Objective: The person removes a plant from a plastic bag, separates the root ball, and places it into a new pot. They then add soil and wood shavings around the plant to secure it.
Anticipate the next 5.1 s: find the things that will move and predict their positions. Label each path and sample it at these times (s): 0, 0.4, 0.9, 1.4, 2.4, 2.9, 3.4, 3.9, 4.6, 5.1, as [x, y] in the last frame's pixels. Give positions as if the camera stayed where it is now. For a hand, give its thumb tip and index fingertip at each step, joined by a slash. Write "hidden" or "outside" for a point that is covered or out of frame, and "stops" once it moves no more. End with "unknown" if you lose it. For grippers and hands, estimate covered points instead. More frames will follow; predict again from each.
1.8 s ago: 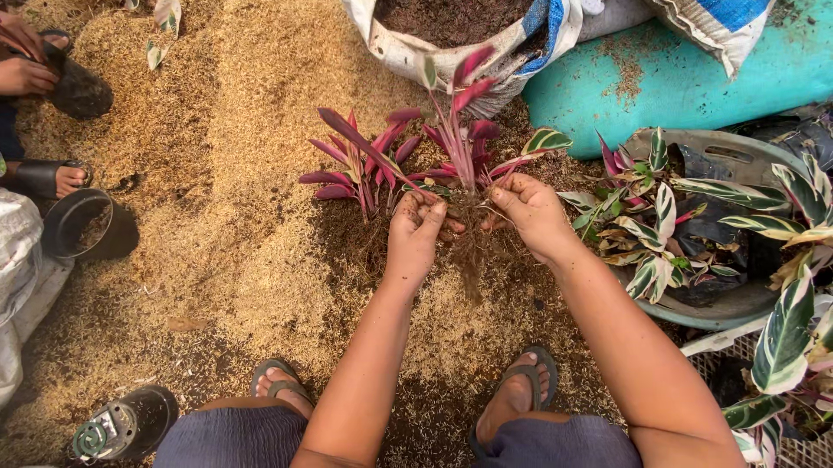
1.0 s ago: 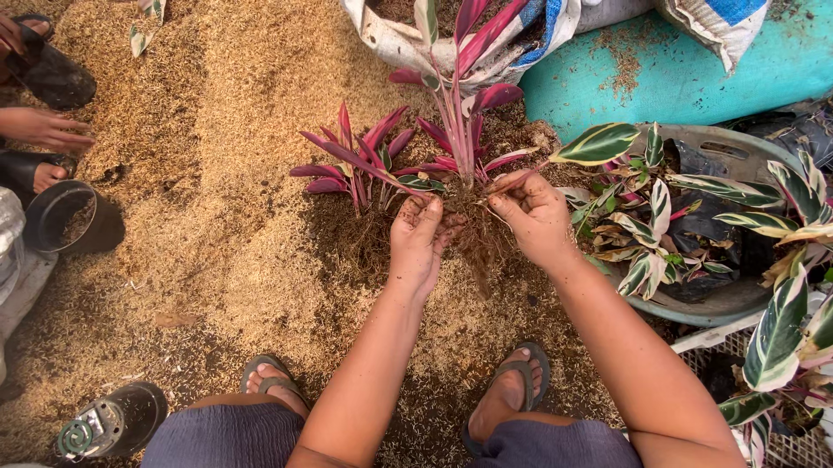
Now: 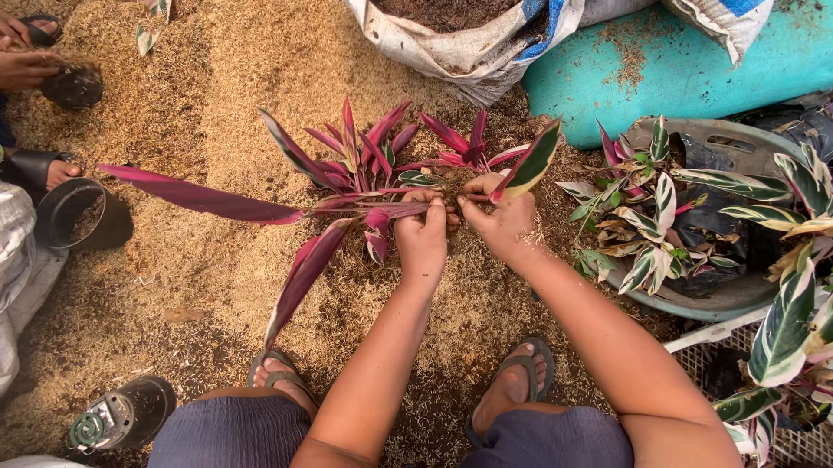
pink and green leafy plant with roots: [371, 205] [368, 212] [376, 231] [402, 278] [300, 183] [339, 183] [363, 196] [379, 191] [398, 220] [403, 228]
small single-leaf plant shoot: [518, 175] [524, 229] [500, 172] [478, 119] [665, 140] [453, 170] [432, 177] stops
left hand: [438, 200]/[438, 199] [435, 199]/[433, 193] [439, 220]/[443, 213] [448, 218]/[452, 206] [338, 196]/[352, 194] [372, 206]/[391, 204] [397, 204]/[410, 204] [405, 199]/[400, 203] [438, 215]/[436, 212] [406, 212]/[414, 211]
right hand: [465, 200]/[470, 188] [464, 201]/[466, 190] [467, 203]/[467, 180] [471, 190]/[469, 184] [654, 187]/[653, 187] [470, 217]/[480, 210] [415, 236]/[417, 222] [426, 256]/[439, 233] [453, 209]/[453, 203] [466, 197]/[465, 191]

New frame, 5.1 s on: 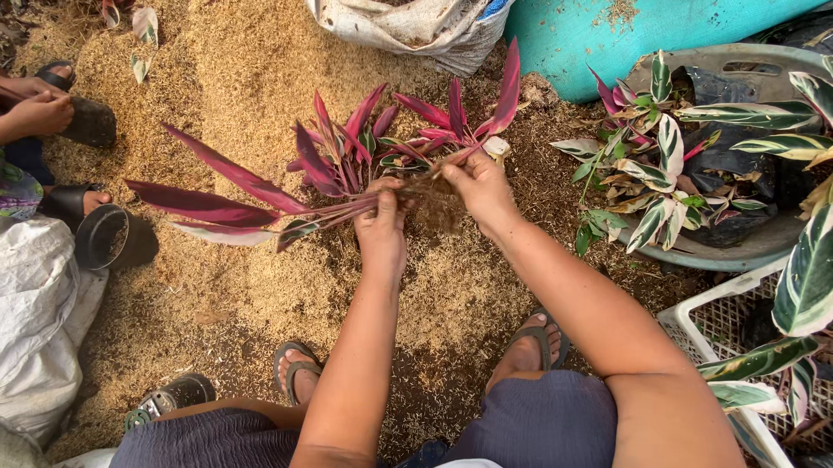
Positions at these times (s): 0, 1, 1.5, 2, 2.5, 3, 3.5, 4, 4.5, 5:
pink and green leafy plant with roots: [364, 205] [463, 134] [442, 117] stops
pink and green leafy plant with roots: [354, 156] [354, 156] [339, 162] [296, 152] [310, 148] [313, 173] [231, 212] [339, 152] [424, 139] [466, 133]
small green and white leaved plant division: hidden hidden hidden [405, 192] [447, 164] [445, 184] [512, 151] [475, 155] hidden hidden
left hand: [384, 190]/[393, 188] [494, 159]/[477, 163] [367, 199]/[359, 196] [348, 203]/[332, 196] [358, 181]/[354, 180] [362, 182]/[365, 182] [270, 200]/[277, 202] [366, 191]/[372, 184] [399, 192]/[394, 184] [402, 176]/[397, 174]
right hand: [451, 166]/[449, 160] [505, 190]/[510, 178] [442, 199]/[446, 189] [398, 216]/[388, 198] [400, 179]/[398, 173] [425, 177]/[409, 166] [498, 171]/[498, 167] [494, 165]/[504, 146] [425, 184]/[428, 190] [446, 159]/[440, 162]

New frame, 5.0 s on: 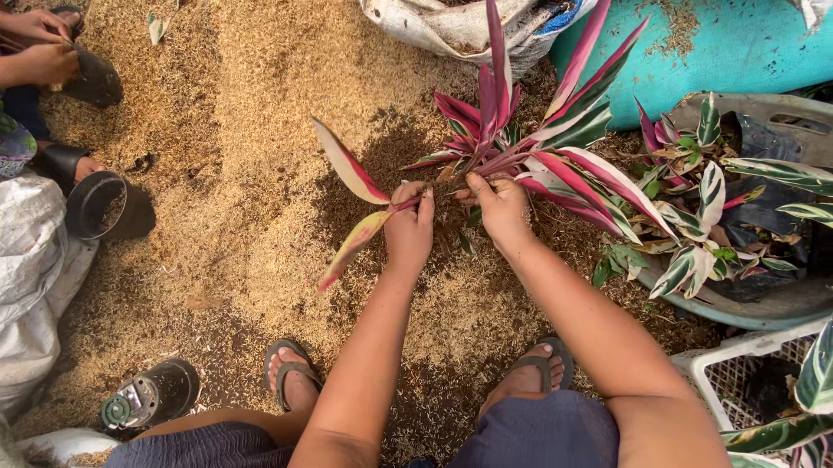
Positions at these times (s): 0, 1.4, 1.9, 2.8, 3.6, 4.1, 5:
pink and green leafy plant with roots: [508, 159] [579, 147] [544, 160] [480, 131] stops
small cream and pink leaved shoot: [384, 211] [418, 206] [501, 152] hidden hidden hidden hidden
rice husk and soil mix: [312, 227] [312, 227] [312, 227] [322, 232] [319, 241] [333, 201] [296, 165]
left hand: [429, 191]/[423, 187] [433, 241]/[435, 243] [518, 194]/[490, 180] [292, 267]/[287, 271] [335, 278]/[293, 275] [320, 209]/[304, 201] [297, 181]/[283, 193]
right hand: [475, 177]/[467, 178] [574, 181]/[574, 179] [528, 209]/[543, 198] [391, 204]/[405, 162] [354, 237]/[356, 198] [393, 153]/[403, 139] [338, 163]/[343, 141]

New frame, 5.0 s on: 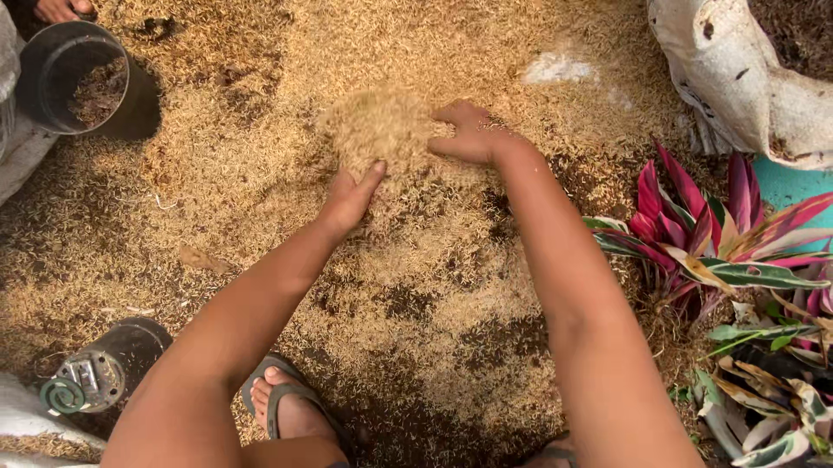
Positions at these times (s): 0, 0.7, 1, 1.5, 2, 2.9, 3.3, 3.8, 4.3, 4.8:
rice husk and soil mix: [397, 149] [433, 183] [458, 206] [441, 216] [474, 231] [474, 233] [475, 207] [449, 194] [427, 220] [431, 236]
left hand: [383, 163]/[346, 153] [421, 209]/[386, 190] [440, 255]/[421, 216] [385, 248]/[359, 243] [427, 237]/[418, 175] [422, 242]/[379, 198] [408, 205]/[355, 175] [452, 229]/[425, 206] [358, 223]/[326, 181] [391, 268]/[352, 244]
right hand: [435, 150]/[443, 113] [426, 231]/[483, 209] [494, 280]/[521, 274] [464, 178]/[510, 142] [553, 207]/[587, 146] [466, 242]/[460, 224] [544, 157]/[587, 112] [468, 240]/[503, 209] [411, 317]/[411, 275] [387, 297]/[385, 276]

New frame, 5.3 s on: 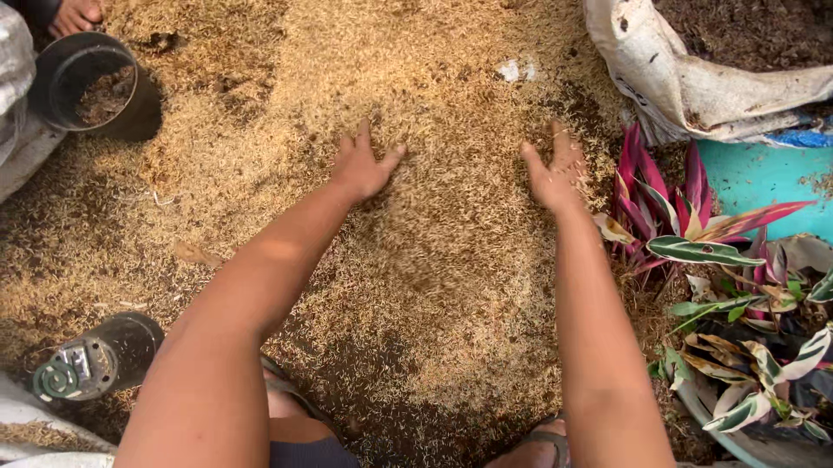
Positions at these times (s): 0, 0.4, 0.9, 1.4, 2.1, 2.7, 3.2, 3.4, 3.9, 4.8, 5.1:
rice husk and soil mix: [449, 189] [442, 182] [471, 261] [464, 254] [437, 267] [416, 280] [409, 228] [433, 226] [392, 230] hidden hidden
left hand: [404, 146]/[360, 116] [426, 191]/[383, 155] [435, 225]/[422, 174] [358, 285]/[348, 251] [363, 320]/[364, 294] [318, 326]/[297, 290] [359, 254]/[355, 218] [390, 238]/[389, 203] [380, 222]/[366, 232] outside outside
right hand: [513, 140]/[552, 113] [429, 217]/[468, 179] [520, 314]/[572, 308] [544, 225]/[602, 197] [454, 269]/[439, 270] [370, 465]/[336, 444] [408, 256]/[403, 212] [465, 178]/[479, 119] [432, 258]/[448, 221] [514, 171]/[527, 152] unknown

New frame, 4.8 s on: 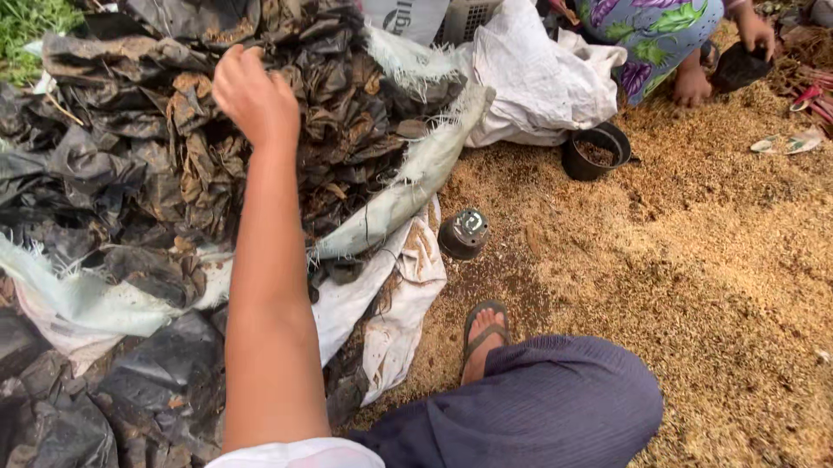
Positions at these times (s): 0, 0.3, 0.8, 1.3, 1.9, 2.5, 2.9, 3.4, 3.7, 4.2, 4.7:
black plastic planting bag: hidden hidden [414, 55] outside outside outside outside [711, 387] [617, 326] [674, 406] [681, 411]
rice husk and soil mix: [729, 299] [729, 299] [729, 299] [729, 299] [729, 299] [729, 299] [729, 299] [729, 299] [642, 414] [694, 444] [733, 427]
left hand: [280, 70]/[266, 48] [234, 40]/[243, 18] [406, 27]/[405, 17] [812, 456]/[817, 441] outside outside/[768, 464] outside [723, 366]/[717, 362] [627, 300]/[628, 297] [682, 379]/[681, 377] [684, 386]/[699, 391]

